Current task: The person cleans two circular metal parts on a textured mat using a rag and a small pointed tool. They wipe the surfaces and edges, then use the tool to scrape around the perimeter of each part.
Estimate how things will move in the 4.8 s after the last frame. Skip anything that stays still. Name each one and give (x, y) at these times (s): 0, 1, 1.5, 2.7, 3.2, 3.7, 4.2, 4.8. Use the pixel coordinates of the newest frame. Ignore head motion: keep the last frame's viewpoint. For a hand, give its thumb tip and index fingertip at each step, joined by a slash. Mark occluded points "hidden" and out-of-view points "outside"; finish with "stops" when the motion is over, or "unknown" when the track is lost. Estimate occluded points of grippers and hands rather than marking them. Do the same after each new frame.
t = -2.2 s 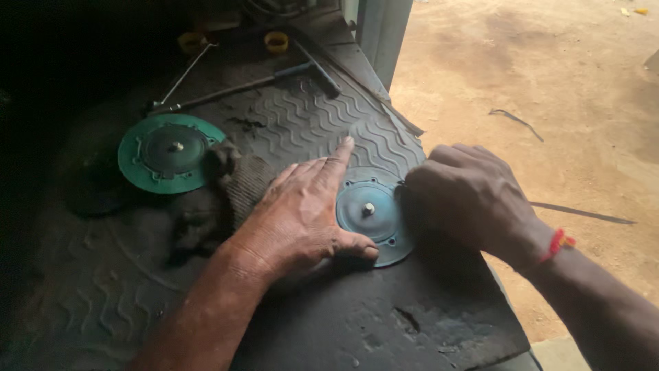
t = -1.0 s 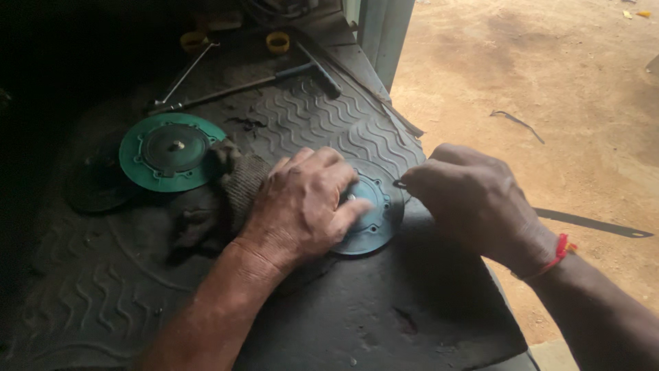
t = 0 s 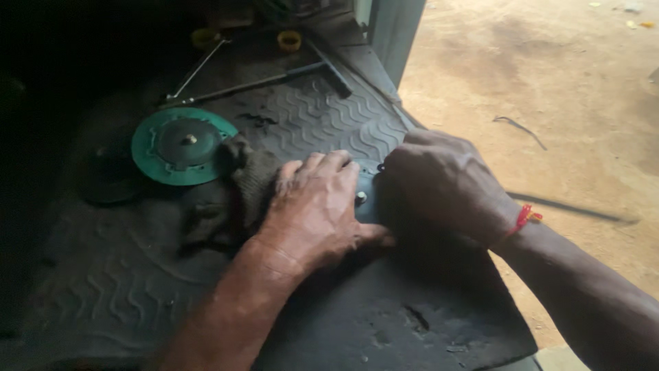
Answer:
blue circular diaphragm disc: (364, 198) (362, 199) (358, 209) (360, 233) (363, 213) (358, 210) (357, 243) (352, 214)
flat hacksaw blade: (517, 197) (598, 235) (539, 245) (540, 272) (540, 272) (537, 270) (534, 269) (531, 267)
dark dirty rag: (237, 191) (237, 191) (237, 191) (384, 185) (321, 196) (332, 242) (403, 157) (346, 163)
left hand: (390, 237)/(351, 167) (389, 237)/(351, 169) (305, 214)/(271, 159) (385, 180)/(385, 171) (323, 196)/(322, 184) (330, 250)/(330, 230) (403, 157)/(407, 155) (339, 165)/(342, 166)
right hand: (385, 169)/(390, 172) (444, 213)/(442, 210) (557, 254)/(551, 241) (390, 281)/(380, 225) (395, 279)/(387, 232) (393, 278)/(377, 224) (383, 279)/(376, 233) (386, 266)/(372, 222)

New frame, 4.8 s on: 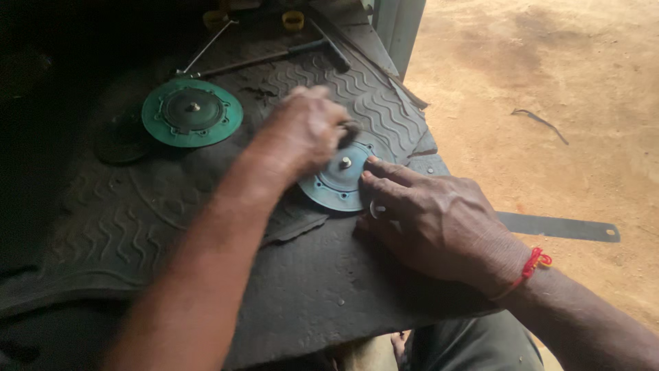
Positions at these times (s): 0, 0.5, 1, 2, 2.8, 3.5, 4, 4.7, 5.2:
blue circular diaphragm disc: (345, 169) (344, 169) (340, 168) (321, 175) (359, 174) (335, 172) (304, 158) (325, 175) (322, 162)
flat hacksaw blade: (505, 222) (501, 222) (501, 225) hidden (262, 122) stops
dark dirty rag: (347, 133) (315, 176) (356, 222) (118, 43) (338, 152) (385, 188) (312, 201) (339, 172) (311, 169)
left hand: (340, 133)/(343, 136) (305, 178)/(311, 176) (347, 226)/(344, 223) (87, 58)/(89, 38) (355, 209)/(294, 98) (339, 203)/(296, 101) (305, 182)/(304, 105) (307, 202)/(301, 113) (321, 209)/(292, 109)
right hand: (372, 214)/(363, 179) (369, 216)/(362, 181) (368, 220)/(361, 184) (182, 110)/(170, 25) (351, 143)/(325, 129) (391, 179)/(356, 179) (315, 208)/(296, 181) (350, 159)/(319, 167) (318, 163)/(317, 143)

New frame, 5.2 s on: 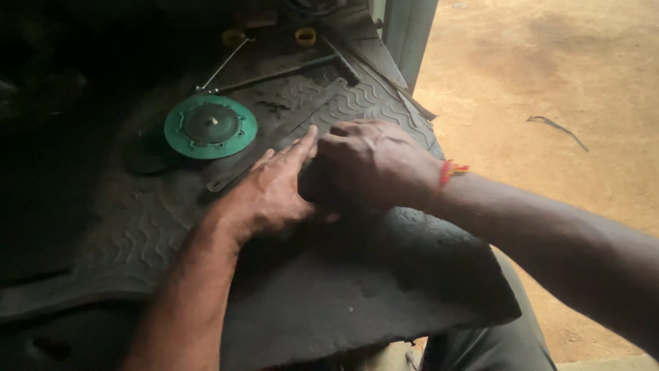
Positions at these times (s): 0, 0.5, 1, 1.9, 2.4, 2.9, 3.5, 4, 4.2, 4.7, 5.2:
blue circular diaphragm disc: (335, 178) (332, 164) (324, 172) (343, 188) (354, 181) (355, 182) (352, 169) (352, 169) (352, 169) (365, 181) (364, 182)
dark dirty rag: (324, 183) (330, 109) (320, 175) (343, 165) (361, 190) (339, 220) (302, 214) (298, 87) (301, 100) stops
small thin brush tool: hidden hidden hidden hidden hidden hidden hidden hidden (161, 167) (465, 185) (443, 179)
left hand: (334, 223)/(305, 126) (333, 218)/(300, 119) (336, 221)/(301, 122) (332, 218)/(308, 125) (332, 219)/(315, 133) (330, 216)/(316, 137) (158, 149)/(154, 131) (160, 146)/(157, 135) (185, 139)/(185, 127) (379, 198)/(381, 127) (368, 227)/(359, 147)
right hand: (330, 178)/(330, 159) (344, 117)/(334, 112) (349, 186)/(347, 172) (372, 164)/(372, 160) (398, 221)/(372, 193) (368, 220)/(347, 196) (334, 248)/(297, 213) (317, 99)/(313, 71) (313, 158)/(300, 105) (436, 194)/(437, 180) (431, 191)/(425, 169)

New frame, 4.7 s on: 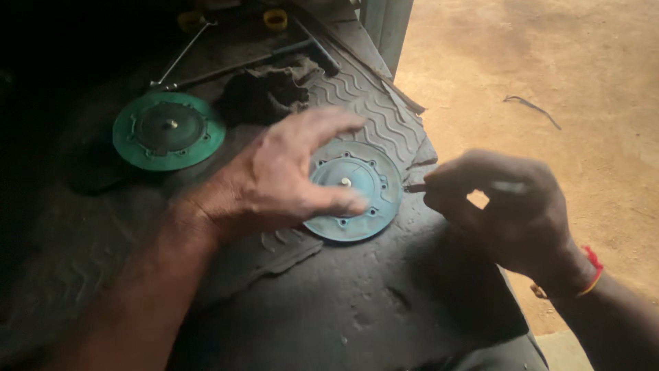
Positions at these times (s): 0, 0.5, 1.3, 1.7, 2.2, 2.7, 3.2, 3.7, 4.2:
blue circular diaphragm disc: (347, 188) (345, 186) (349, 187) (352, 189) (350, 187) (350, 186) (350, 188) (364, 180) (366, 180)
small thin brush tool: (463, 188) (438, 180) (422, 201) (435, 211) (424, 200) (429, 211) (432, 205) (445, 189) (435, 169)
left hand: (365, 211)/(362, 122) (353, 241)/(337, 145) (360, 243)/(338, 146) (358, 241)/(339, 145) (359, 240)/(341, 145) (359, 240)/(341, 144) (364, 234)/(340, 144) (375, 199)/(336, 135) (380, 230)/(358, 142)
right hand: (430, 199)/(431, 183) (423, 195)/(416, 170) (420, 221)/(405, 195) (427, 226)/(412, 202) (423, 220)/(412, 199) (426, 227)/(409, 202) (431, 217)/(431, 203) (435, 200)/(429, 180) (430, 182)/(419, 163)

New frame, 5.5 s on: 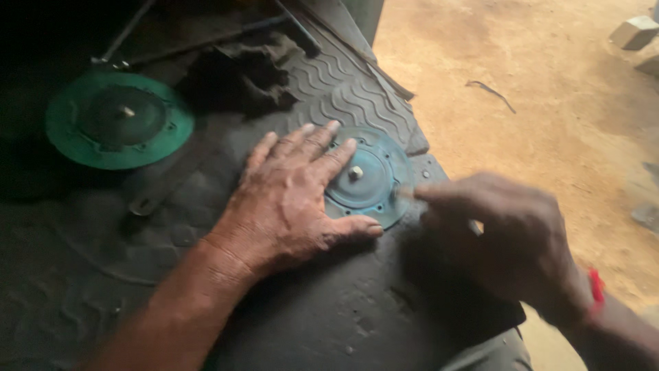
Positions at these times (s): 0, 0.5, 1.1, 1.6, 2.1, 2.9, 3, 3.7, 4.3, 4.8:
blue circular diaphragm disc: (357, 177) (356, 178) (358, 178) (360, 174) (365, 171) (361, 172) (362, 169) (366, 166) (373, 162) (372, 162)
small thin brush tool: (441, 200) (428, 220) (437, 207) (458, 206) (447, 181) (445, 195) (445, 190) (438, 195) (452, 189) (453, 185)
left hand: (378, 235)/(351, 137) (378, 235)/(350, 135) (375, 233)/(349, 136) (360, 243)/(333, 145) (374, 239)/(343, 140) (377, 234)/(341, 143) (376, 235)/(340, 142) (378, 227)/(342, 142) (378, 221)/(343, 143) (375, 221)/(342, 147)
right hand: (435, 214)/(423, 195) (424, 234)/(411, 210) (424, 220)/(413, 199) (441, 211)/(443, 194) (436, 196)/(433, 177) (436, 210)/(429, 194) (437, 200)/(431, 188) (430, 215)/(423, 198) (440, 199)/(434, 187) (432, 194)/(428, 180)

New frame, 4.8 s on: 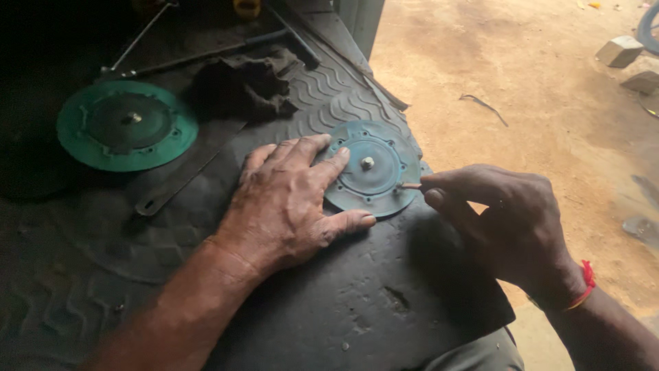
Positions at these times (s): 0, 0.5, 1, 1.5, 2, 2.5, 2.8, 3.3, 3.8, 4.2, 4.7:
blue circular diaphragm disc: (369, 168) (367, 168) (371, 168) (359, 170) (350, 170) stops
small thin brush tool: (445, 190) (440, 197) (437, 212) (442, 212) (444, 212) (443, 201) (450, 205) (467, 212) (461, 213) (453, 218) (452, 215)
left hand: (371, 224)/(340, 154) (368, 211)/(330, 169) (364, 169)/(368, 147) (359, 162)/(346, 158) (382, 203)/(339, 134) (379, 221)/(337, 134) (375, 233)/(339, 134) stops
right hand: (425, 199)/(421, 185) (429, 201)/(423, 191) (420, 214)/(411, 200) (420, 216)/(413, 196) (417, 214)/(416, 198) (424, 202)/(423, 192) (426, 204)/(423, 190) (425, 207)/(444, 202) (424, 209)/(426, 195) (420, 217)/(426, 206) (424, 216)/(424, 199)

